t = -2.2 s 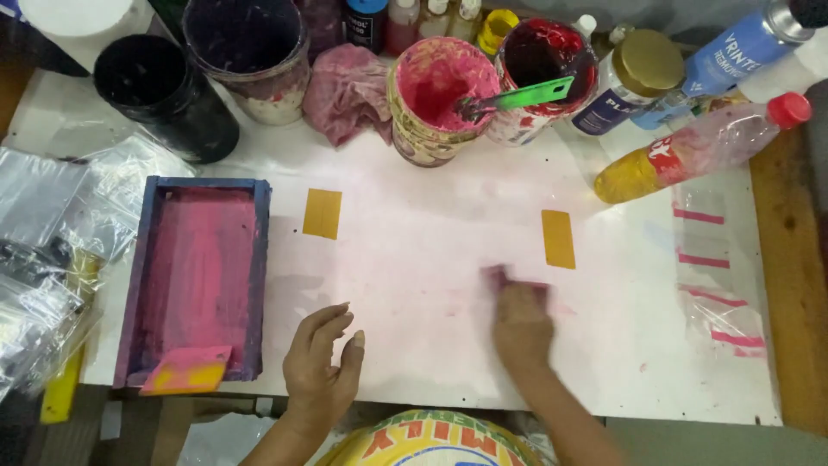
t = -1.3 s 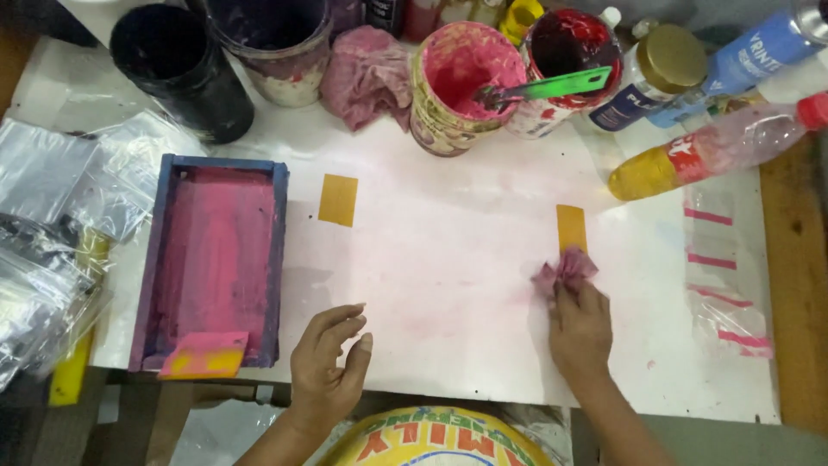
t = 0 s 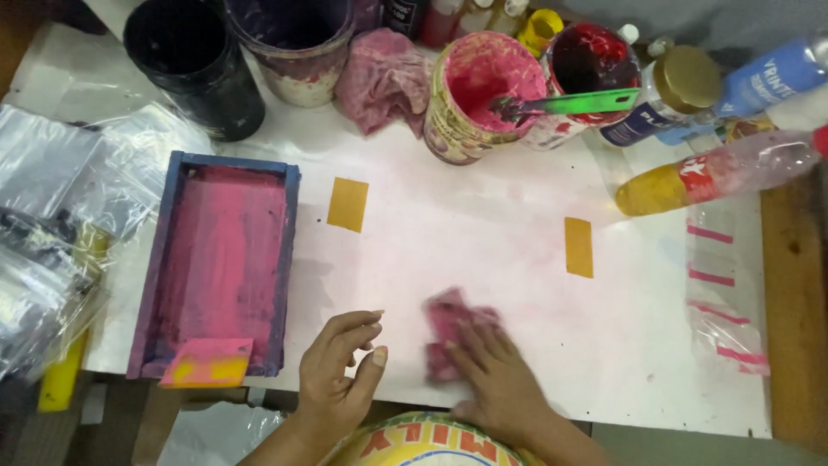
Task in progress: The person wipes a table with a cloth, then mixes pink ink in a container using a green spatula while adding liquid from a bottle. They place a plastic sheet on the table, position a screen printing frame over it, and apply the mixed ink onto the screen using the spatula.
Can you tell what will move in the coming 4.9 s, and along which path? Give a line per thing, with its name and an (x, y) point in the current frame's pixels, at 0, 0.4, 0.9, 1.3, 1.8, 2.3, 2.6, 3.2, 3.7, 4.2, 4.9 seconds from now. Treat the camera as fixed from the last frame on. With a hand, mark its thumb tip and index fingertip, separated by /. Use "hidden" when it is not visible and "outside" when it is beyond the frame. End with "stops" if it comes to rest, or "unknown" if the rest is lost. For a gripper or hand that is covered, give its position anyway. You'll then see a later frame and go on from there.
small dark pink cloth: (454, 331) (616, 309) (377, 209) (438, 207) (570, 297) (402, 191) (337, 269) (405, 247) (421, 249) (357, 164) (313, 138)
left hand: (379, 351)/(378, 334) (383, 352)/(384, 336) (375, 367)/(372, 348) (382, 350)/(375, 325) (378, 350)/(375, 322) (373, 363)/(375, 333) (382, 371)/(384, 341) (448, 252)/(440, 223) (431, 282)/(425, 246) (356, 174)/(350, 172) (385, 195)/(359, 178)
right hand: (452, 413)/(442, 340) (580, 343)/(609, 315) (354, 285)/(369, 216) (413, 268)/(427, 216) (532, 356)/(550, 312) (371, 244)/(393, 193) (344, 317)/(330, 283) (406, 294)/(392, 269) (430, 253)/(437, 264) (497, 253)/(491, 265) (593, 255)/(539, 242)

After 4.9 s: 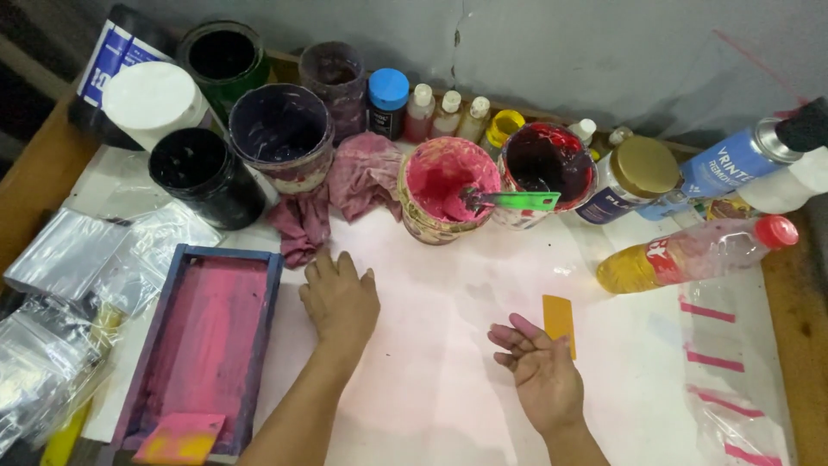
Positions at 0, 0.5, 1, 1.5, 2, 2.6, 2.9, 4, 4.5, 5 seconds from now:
tub of pink ink: (446, 190) (446, 190) (446, 190) (457, 217) (471, 293) (477, 304) (470, 295) (470, 294) (465, 292) (454, 293)
green spatula: (510, 199) (510, 199) (510, 199) (506, 264) (522, 357) (526, 367) (526, 364) (538, 362) (533, 336) (534, 317)
left hand: (366, 274)/(343, 258) (399, 268)/(395, 250) (401, 253)/(394, 230) (400, 219)/(405, 207) (400, 253)/(443, 251) (407, 255)/(445, 254) (404, 249)/(434, 244) (412, 245)/(429, 251) (410, 246)/(427, 245) (405, 243)/(414, 234)
right hand: (566, 335)/(514, 320) (482, 296)/(483, 306) (472, 266)/(491, 227) (483, 243)/(500, 211) (507, 326)/(515, 284) (517, 367)/(565, 319) (543, 406)/(547, 377) (549, 378)/(546, 361) (558, 342)/(546, 329) (626, 281)/(712, 284)

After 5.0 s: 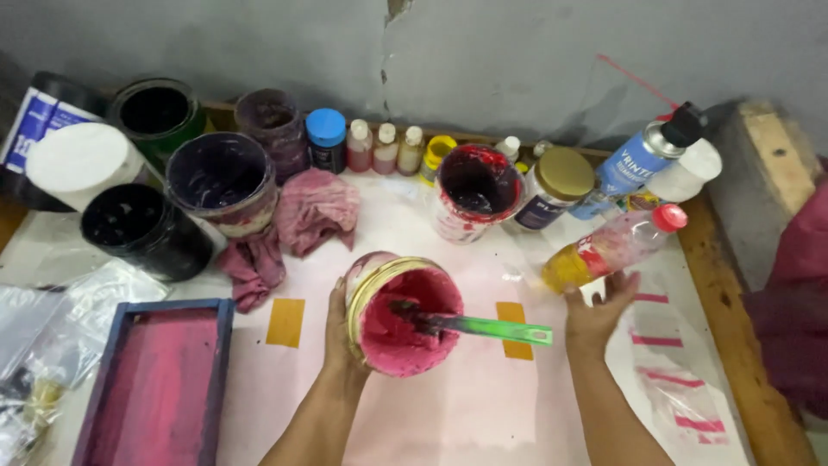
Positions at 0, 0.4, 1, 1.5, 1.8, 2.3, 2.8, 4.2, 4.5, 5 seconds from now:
green spatula: (471, 325) (469, 317) (496, 324) (495, 327) (495, 329) (481, 319) (476, 322) (450, 366) (453, 361) (479, 356)
red-capped plastic bottle of yellow liquid: (611, 249) (591, 238) (541, 278) (531, 279) (535, 280) (530, 271) (589, 230) (586, 241) stops
left hand: (350, 271)/(362, 262) (338, 273)/(368, 267) (347, 274)/(379, 267) (350, 278)/(378, 275) (350, 275)/(384, 272) (350, 277)/(386, 263) (347, 271)/(362, 264) (352, 282)/(372, 278) (346, 287)/(373, 286) (353, 284)/(386, 275)
right hand: (563, 282)/(635, 276) (562, 257)/(603, 240) (524, 272)/(502, 262) (494, 297)/(494, 262) (525, 265)/(499, 265) (533, 301)/(551, 236) (545, 248)/(588, 227) (453, 377)/(444, 359) (459, 373)/(452, 356) (484, 368)/(476, 354)

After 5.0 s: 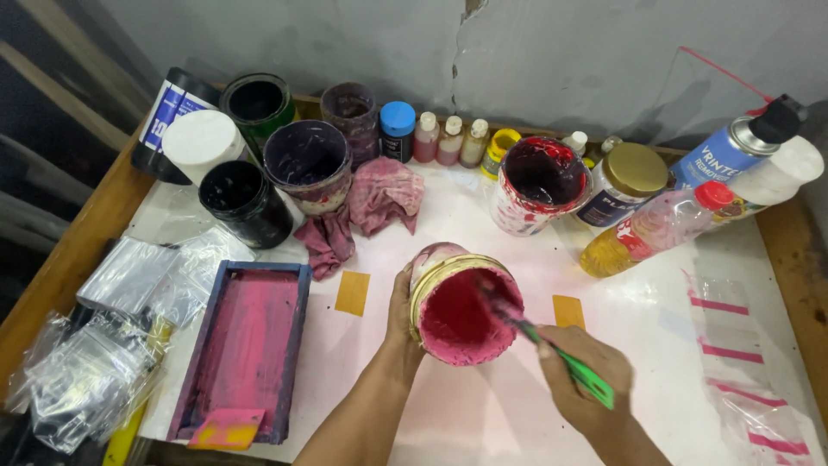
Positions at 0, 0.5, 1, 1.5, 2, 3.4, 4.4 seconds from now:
green spatula: (537, 338) (513, 344) (517, 349) (519, 352) (517, 358) (526, 346) (525, 354)
left hand: (419, 260)/(450, 255) (422, 264)/(454, 261) (427, 264)/(452, 260) (422, 262)/(437, 265) (424, 265)/(443, 261) (416, 264)/(432, 267) (421, 267)/(435, 268)
right hand: (543, 345)/(536, 332) (519, 353)/(511, 333) (522, 359)/(517, 339) (519, 363)/(513, 353) (508, 365)/(504, 349) (532, 351)/(527, 338) (524, 361)/(516, 346)

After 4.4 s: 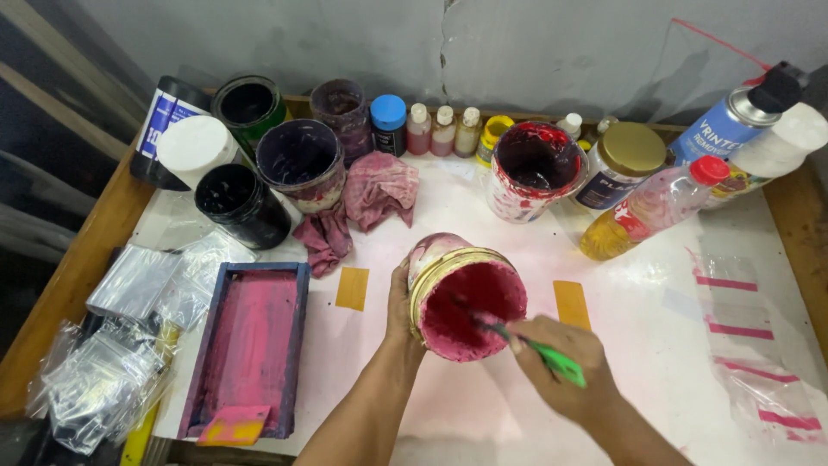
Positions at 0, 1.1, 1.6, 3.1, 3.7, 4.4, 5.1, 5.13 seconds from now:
right hand: (514, 344)/(506, 330) (524, 343)/(516, 327) (519, 337)/(512, 329) (537, 330)/(524, 321) (519, 338)/(512, 328) (539, 337)/(529, 329) (536, 349)/(526, 337) (531, 349)/(522, 338)

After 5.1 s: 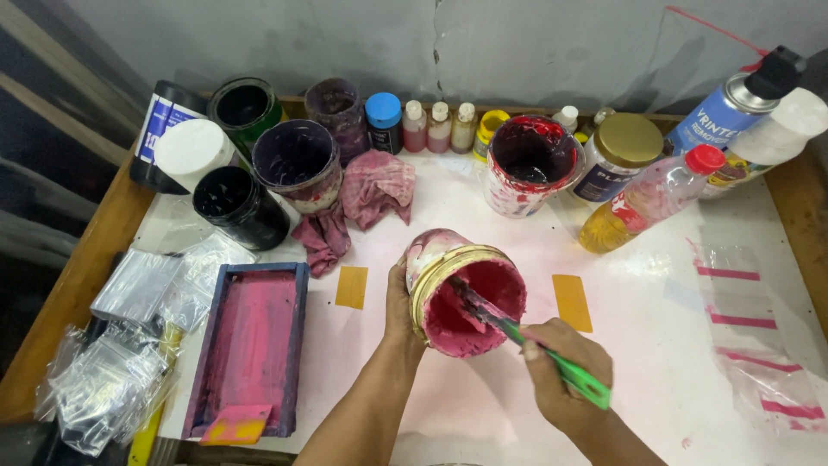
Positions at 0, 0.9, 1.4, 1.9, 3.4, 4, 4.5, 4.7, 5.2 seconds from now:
green spatula: (524, 339) (532, 348) (538, 332) (524, 332) (532, 342) (529, 324) (571, 334) (575, 340) (532, 340)
right hand: (529, 345)/(519, 334) (541, 359)/(537, 348) (542, 335)/(537, 329) (533, 332)/(524, 325) (541, 350)/(533, 338) (547, 320)/(536, 320) (597, 339)/(586, 331) (599, 346)/(589, 334) (539, 348)/(533, 336)

